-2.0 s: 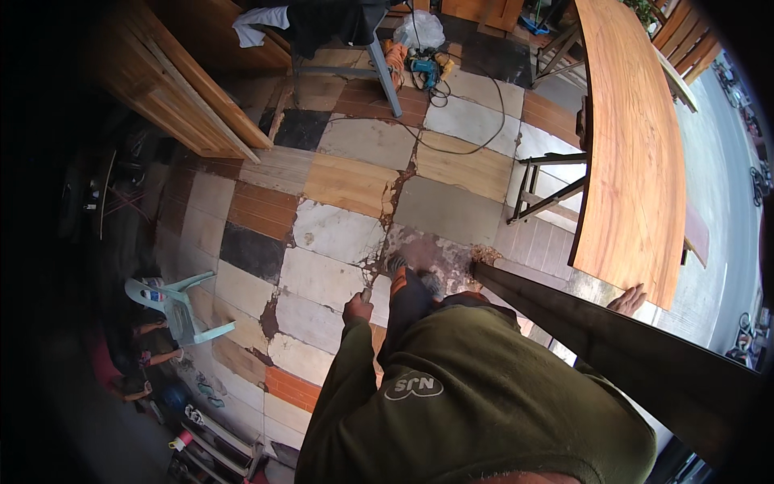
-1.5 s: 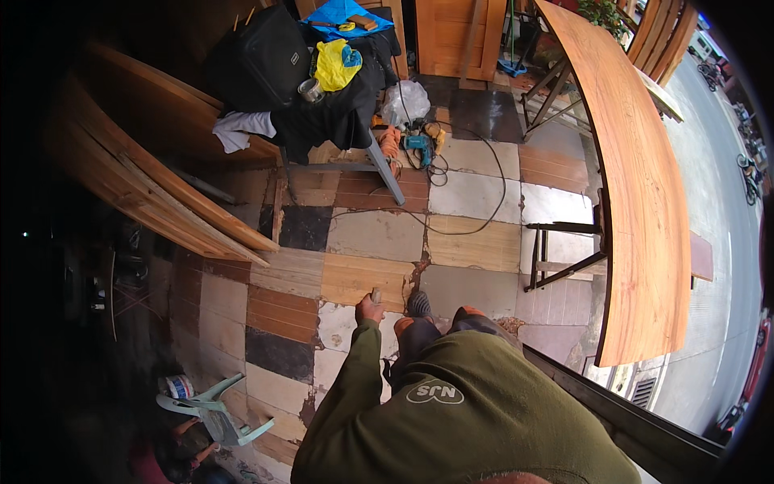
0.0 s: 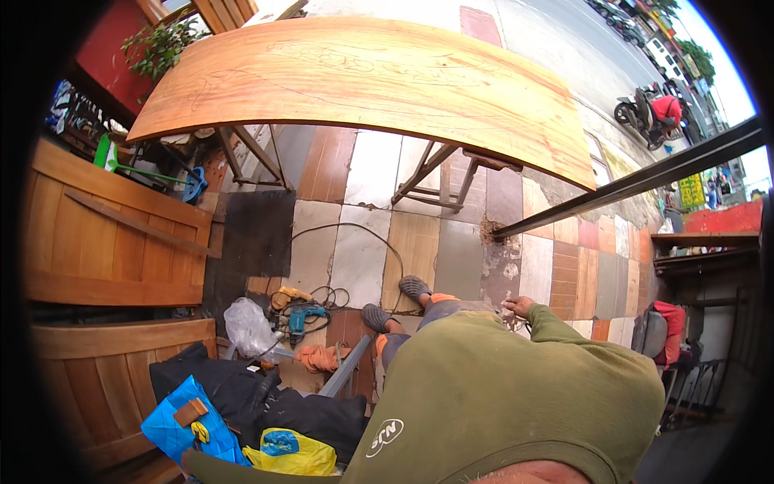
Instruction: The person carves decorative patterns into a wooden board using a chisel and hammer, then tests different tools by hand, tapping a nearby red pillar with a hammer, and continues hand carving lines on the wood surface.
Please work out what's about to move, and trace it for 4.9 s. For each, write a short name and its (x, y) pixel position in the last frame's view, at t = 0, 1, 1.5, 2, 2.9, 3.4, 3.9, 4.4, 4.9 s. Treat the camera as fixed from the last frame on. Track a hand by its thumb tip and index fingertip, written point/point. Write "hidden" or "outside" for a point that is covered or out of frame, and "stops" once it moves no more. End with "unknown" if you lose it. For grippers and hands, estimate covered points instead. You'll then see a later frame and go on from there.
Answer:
wood-handled carving chisel: hidden (133, 376) (559, 243) (640, 266) (627, 167) (603, 133) (580, 121) (565, 125) (570, 126)
claw hammer with wooden handle: hidden (148, 364) (579, 255) (651, 282) (619, 296) (620, 225) (597, 163) (555, 71) (545, 68)
left hand: (187, 430)/(183, 436) (142, 390)/(131, 394) (566, 259)/(558, 253) (640, 276)/(637, 274) (632, 172)/(626, 167) (608, 133)/(599, 128) (584, 120)/(574, 117) (569, 121)/(558, 127) (574, 120)/(562, 127)
right hand: (504, 303)/(506, 301) (482, 295)/(480, 291) (566, 269)/(545, 250) (649, 288)/(641, 269) (614, 291)/(613, 296) (618, 224)/(619, 226) (596, 166)/(596, 166) (560, 79)/(554, 77) (553, 76)/(545, 75)

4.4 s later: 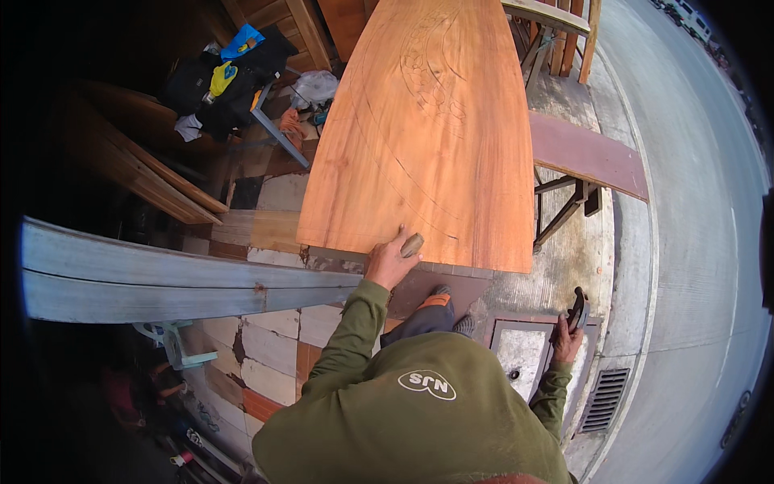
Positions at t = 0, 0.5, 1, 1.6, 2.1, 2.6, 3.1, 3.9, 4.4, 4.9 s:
wood-handled carving chisel: (411, 246) (400, 243) (349, 140) (365, 100) (360, 106) (352, 133) (323, 165) (360, 98) stops
claw hammer with wooden handle: (577, 312) (543, 243) (522, 189) (515, 154) (465, 128) (456, 127) (460, 127) (459, 130) (469, 123) (472, 126)
left hand: (419, 255)/(401, 225) (411, 251)/(401, 231) (335, 106)/(346, 110) (349, 64)/(352, 67) (324, 78)/(337, 80) (313, 111)/(329, 102) (293, 153)/(302, 143) (334, 63)/(343, 68) (340, 61)/(349, 67) (341, 63)/(350, 67)
right hand: (561, 318)/(566, 313) (530, 255)/(534, 250) (515, 204)/(516, 197) (508, 170)/(507, 160) (463, 143)/(469, 137) (465, 134)/(465, 123) (414, 229)/(414, 236) (473, 146)/(475, 135) (476, 146)/(474, 131) (478, 151)/(475, 136)

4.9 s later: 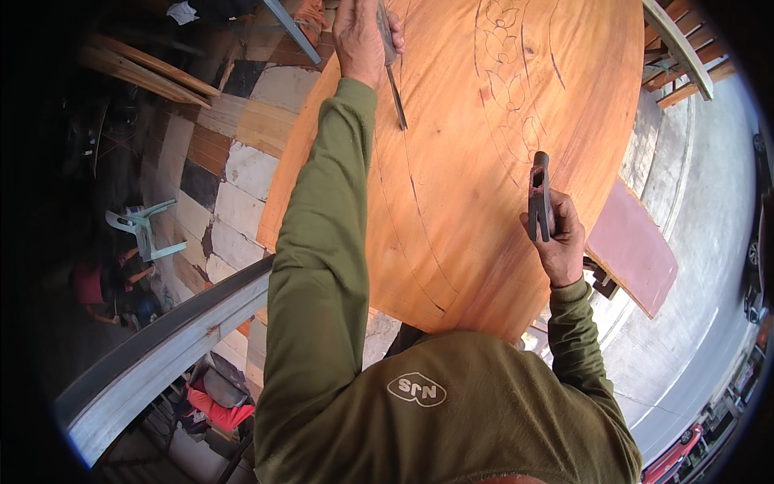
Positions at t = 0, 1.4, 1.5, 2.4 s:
claw hammer with wooden handle: (541, 200) (523, 210) stops
right hand: (526, 222)/(535, 196) (510, 232)/(519, 209) stops

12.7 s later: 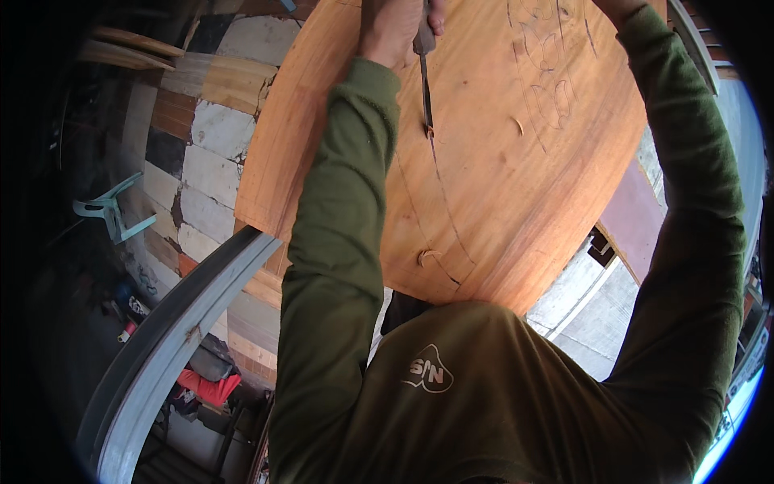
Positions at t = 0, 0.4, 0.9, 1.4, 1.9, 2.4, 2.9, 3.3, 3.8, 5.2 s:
wood-handled carving chisel: (424, 46) (416, 53) (410, 52) (356, 85) (383, 73) (368, 120) stops
claw hammer with wooden handle: hidden outside outside (484, 95) (550, 211) (522, 295) (416, 339) (381, 333) (352, 335) (352, 366)
left hand: outside outside outside (389, 68)/(364, 77) (399, 85)/(360, 54) (473, 269)/(468, 228) (406, 347)/(398, 317) (350, 332)/(345, 309) (324, 334)/(315, 318) (324, 361)/(338, 335)

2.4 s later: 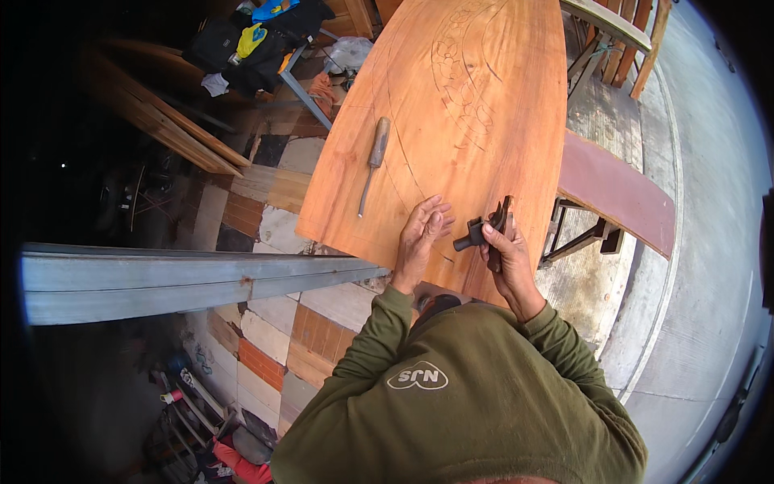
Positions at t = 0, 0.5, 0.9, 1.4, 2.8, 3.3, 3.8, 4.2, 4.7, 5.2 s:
claw hammer with wooden handle: (487, 232) (403, 267) (380, 269) (359, 270) (354, 286) (349, 305) (328, 340) (274, 354) (246, 305) (231, 239)
left hand: (436, 212)/(434, 197) (396, 275)/(388, 248) (359, 271)/(358, 261) (340, 273)/(336, 260) (333, 278)/(349, 272) (330, 294)/(346, 294) (313, 336)/(333, 339) (271, 354)/(284, 346) (241, 314)/(258, 308) (227, 245)/(242, 241)
right hand: (485, 225)/(491, 222) (407, 278)/(417, 259) (388, 279)/(396, 251) (387, 296)/(390, 275) (381, 307)/(378, 294) (370, 317)/(365, 304) (337, 337)/(336, 322) (267, 365)/(262, 338) (237, 296)/(242, 282) (228, 230)/(234, 214)

